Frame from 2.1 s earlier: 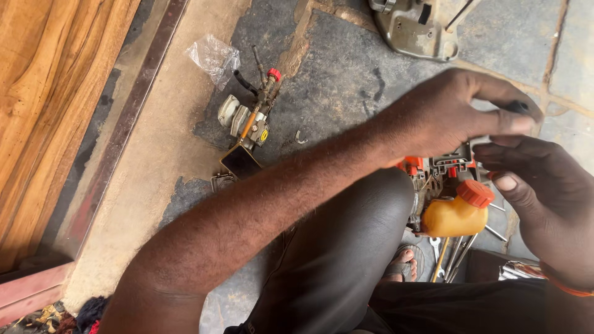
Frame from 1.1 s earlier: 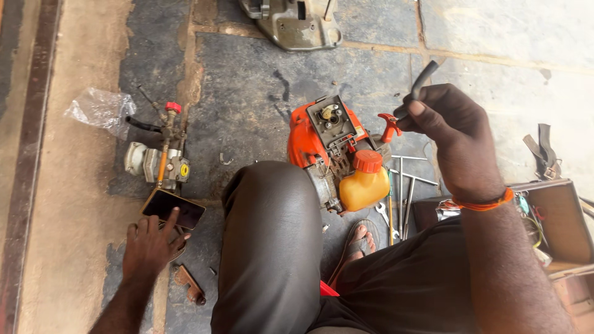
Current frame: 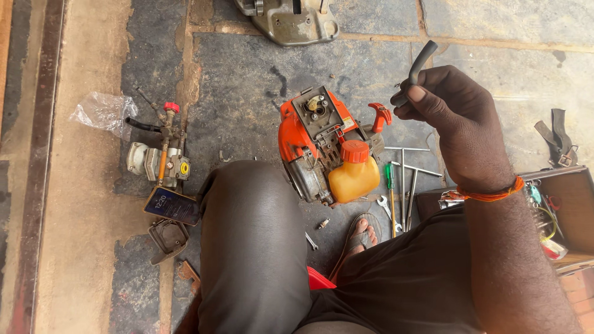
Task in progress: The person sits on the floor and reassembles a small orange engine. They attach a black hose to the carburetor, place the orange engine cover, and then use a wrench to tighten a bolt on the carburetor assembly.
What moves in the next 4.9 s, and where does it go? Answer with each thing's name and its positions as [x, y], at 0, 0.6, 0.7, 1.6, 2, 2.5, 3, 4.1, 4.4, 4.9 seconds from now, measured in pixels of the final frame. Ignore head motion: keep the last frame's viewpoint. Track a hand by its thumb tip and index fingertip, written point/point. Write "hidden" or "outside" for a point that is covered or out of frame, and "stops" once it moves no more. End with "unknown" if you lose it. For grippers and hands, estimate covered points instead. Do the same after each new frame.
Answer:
orange engine with yellow fuel tank: [327, 144] [327, 144] [327, 144] [327, 144] [327, 144] [323, 137] [320, 105] [325, 130] stops
short bent black hose: [414, 72] [420, 74] [412, 74] [374, 96] hidden hidden hidden hidden hidden [415, 119]
left hand: [231, 206]/[252, 204] [218, 208]/[249, 208] [216, 209]/[248, 210] outside/[265, 6] [263, 87]/[259, 115] [273, 90]/[290, 108] [274, 48]/[292, 58] [317, 135]/[280, 106] [320, 123]/[275, 87] [323, 111]/[277, 81]
right hand: [415, 93]/[412, 90] [420, 92]/[417, 92] [414, 93]/[411, 93] [392, 112]/[379, 111] [386, 121]/[379, 137] [380, 107]/[359, 130] [387, 80]/[368, 87] [363, 112]/[352, 109] [375, 122]/[369, 118] [406, 115]/[402, 104]

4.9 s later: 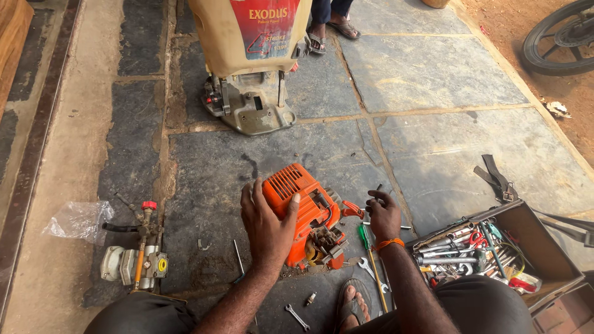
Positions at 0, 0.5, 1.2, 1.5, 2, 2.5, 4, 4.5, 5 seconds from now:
short bent black hose: [378, 191] [409, 153] [414, 182] [415, 184] [357, 206] [325, 227] [336, 225] [321, 230] [320, 229]
left hand: [298, 198]/[256, 178] [85, 236]/[77, 221] [131, 287]/[88, 309] [117, 251]/[88, 258] [336, 144]/[319, 126] [299, 176]/[274, 163] [309, 197]/[276, 165] [307, 203]/[275, 169] [307, 202]/[276, 169]
right hand: [369, 189]/[364, 180] [409, 172]/[402, 161] [415, 202]/[408, 192] [420, 205]/[411, 196] [372, 218]/[359, 213] [335, 237]/[333, 235] [342, 234]/[335, 232] [328, 239]/[328, 234] [327, 236]/[344, 231]

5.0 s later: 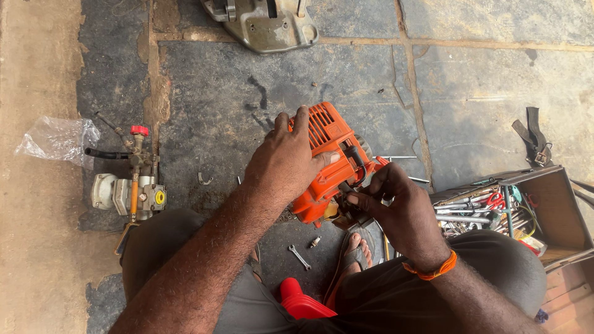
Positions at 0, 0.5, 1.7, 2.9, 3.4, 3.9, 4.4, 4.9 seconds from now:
left hand: [334, 157]/[298, 108] [336, 157]/[299, 108] [336, 157]/[299, 111] [357, 243]/[348, 231] [356, 243]/[352, 228] [355, 245]/[345, 233] [356, 244]/[346, 233] [358, 239]/[338, 208]
right hand: [353, 200]/[375, 196] [350, 202]/[360, 196] [350, 195]/[346, 201] [349, 198]/[352, 197] stops

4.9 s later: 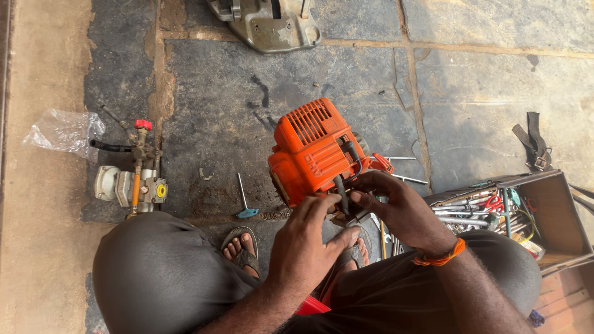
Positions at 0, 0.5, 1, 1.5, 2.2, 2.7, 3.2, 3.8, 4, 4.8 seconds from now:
left hand: [352, 232]/[334, 201] [336, 203]/[337, 194] [334, 199]/[337, 193] [337, 203]/[336, 198] [335, 204]/[338, 197] [336, 194]/[350, 150] [348, 220]/[328, 131] [338, 221]/[332, 131] [339, 209]/[325, 130] [330, 186]/[300, 124]
right hand: [352, 198]/[346, 189] [334, 242]/[383, 187] [332, 233]/[373, 190] [331, 231]/[374, 185] [332, 233]/[377, 181] [329, 234]/[383, 181] [332, 239]/[378, 204] [335, 229]/[375, 197] [335, 233]/[372, 198] [332, 231]/[374, 208]

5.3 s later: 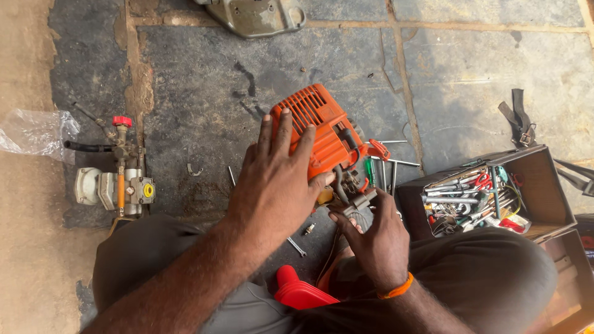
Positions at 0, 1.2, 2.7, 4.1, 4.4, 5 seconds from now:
grey plastic air filter cover: hidden hidden [121, 275] [139, 262] [135, 271] [142, 258]
left hand: [333, 177]/[304, 121] [327, 199]/[306, 125] [143, 273]/[142, 270] [151, 261]/[133, 265] [97, 269]/[115, 264] [127, 246]/[107, 262]
right hand: [331, 219]/[376, 188] [348, 234]/[379, 189] [387, 173]/[420, 160] [392, 184]/[423, 165] stops

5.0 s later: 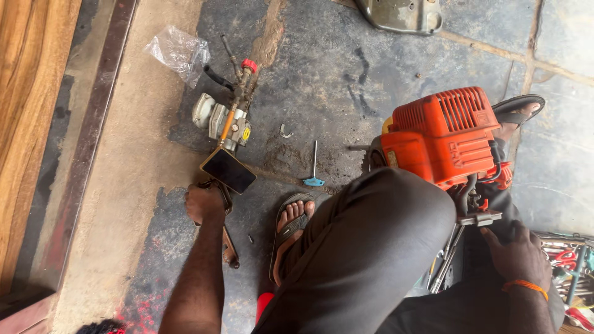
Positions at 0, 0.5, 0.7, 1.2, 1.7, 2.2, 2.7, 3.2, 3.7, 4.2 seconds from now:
grey plastic air filter cover: [219, 193] [212, 188] [208, 190] [211, 202] [185, 214] [185, 217] [136, 217] [147, 219] stops
left hand: [213, 177]/[193, 184] [204, 182]/[196, 191] [206, 180]/[193, 186] [231, 221]/[213, 211] [159, 208]/[173, 201] [156, 217]/[170, 203] [156, 222]/[139, 223] [198, 228]/[184, 226] [195, 220]/[187, 222] [243, 201]/[250, 205]
right hand: [478, 225]/[519, 217] [478, 226]/[518, 219] [478, 225]/[517, 220] [478, 222]/[518, 214] [474, 219]/[514, 213] [473, 223]/[508, 217] [471, 219]/[506, 218] [469, 216]/[502, 215] [476, 226]/[508, 219] [476, 228]/[508, 222]

